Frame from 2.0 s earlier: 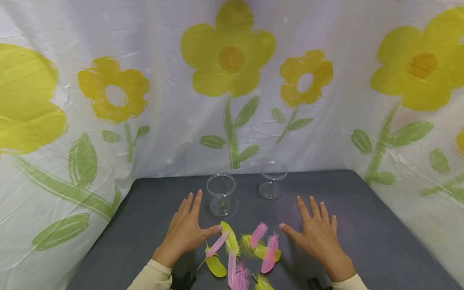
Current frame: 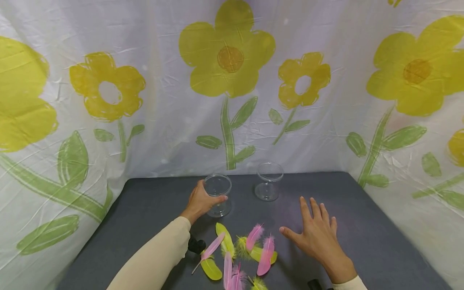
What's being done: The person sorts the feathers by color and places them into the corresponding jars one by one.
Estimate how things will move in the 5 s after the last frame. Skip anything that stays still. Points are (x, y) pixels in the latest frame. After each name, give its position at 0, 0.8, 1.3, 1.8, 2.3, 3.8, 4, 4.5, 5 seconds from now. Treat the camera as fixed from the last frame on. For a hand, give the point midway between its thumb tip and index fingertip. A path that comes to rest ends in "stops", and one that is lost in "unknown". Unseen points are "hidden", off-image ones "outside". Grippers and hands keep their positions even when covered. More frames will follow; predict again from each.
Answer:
clear plastic jar: (218, 195) (191, 202) (171, 216) (156, 243) (156, 258) stops
left hand: (211, 187) (184, 194) (163, 207) (148, 235) (148, 250) stops
right hand: (286, 212) (286, 214) (288, 215) (288, 208) (291, 198) (267, 222) (265, 226) (265, 230) (264, 232)

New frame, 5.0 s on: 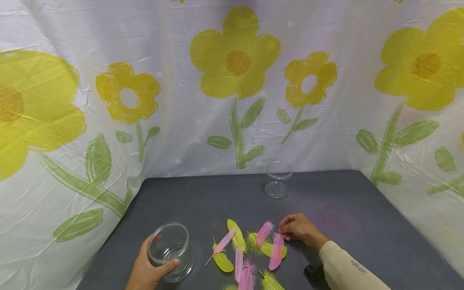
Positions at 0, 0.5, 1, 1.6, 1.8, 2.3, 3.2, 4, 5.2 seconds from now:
broad pink feather: (276, 251) (285, 241) (281, 222) (239, 205) (223, 204) (192, 211) (176, 244) (184, 245) (185, 242)
right hand: (274, 228) (280, 217) (281, 198) (248, 180) (233, 180) (205, 185) (178, 218) (183, 215) (258, 170)

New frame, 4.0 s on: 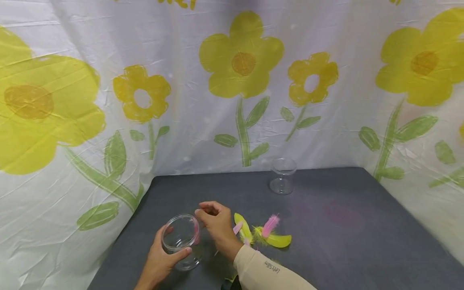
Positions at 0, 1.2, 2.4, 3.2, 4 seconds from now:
right hand: (194, 207) (264, 164) (276, 195) (276, 207) (273, 213)

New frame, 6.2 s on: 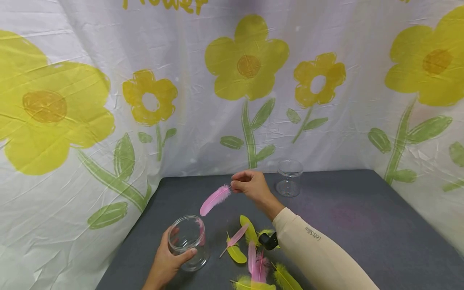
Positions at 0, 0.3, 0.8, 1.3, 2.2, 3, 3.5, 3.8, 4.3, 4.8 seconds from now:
fluffy pink feather: (215, 199) (205, 206) (190, 225) (191, 220) (184, 224) (198, 237) (195, 243) stops
right hand: (227, 181) (216, 187) (202, 201) (203, 199) (197, 205) (194, 214) (193, 218) (199, 209) (224, 185) (242, 178)

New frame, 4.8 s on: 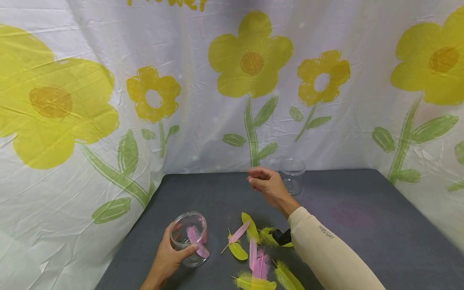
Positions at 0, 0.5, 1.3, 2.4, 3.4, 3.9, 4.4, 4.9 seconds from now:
slender pink feather: (239, 234) (239, 234) (239, 234) (240, 230) (240, 207) (222, 199) (201, 200) (187, 220)
right hand: (244, 176) (247, 194) (245, 214) (244, 218) (246, 189) (230, 178) (213, 177) (200, 195)

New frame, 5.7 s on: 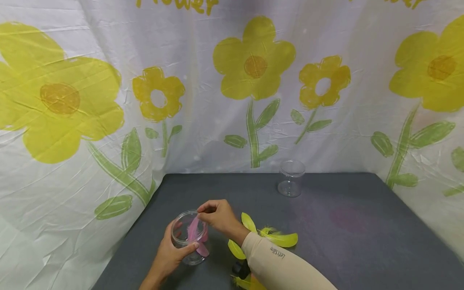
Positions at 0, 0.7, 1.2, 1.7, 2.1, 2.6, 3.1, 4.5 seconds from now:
right hand: (194, 213) (193, 213) (201, 203) (221, 179) (241, 173) (260, 178) (268, 197) (259, 238)

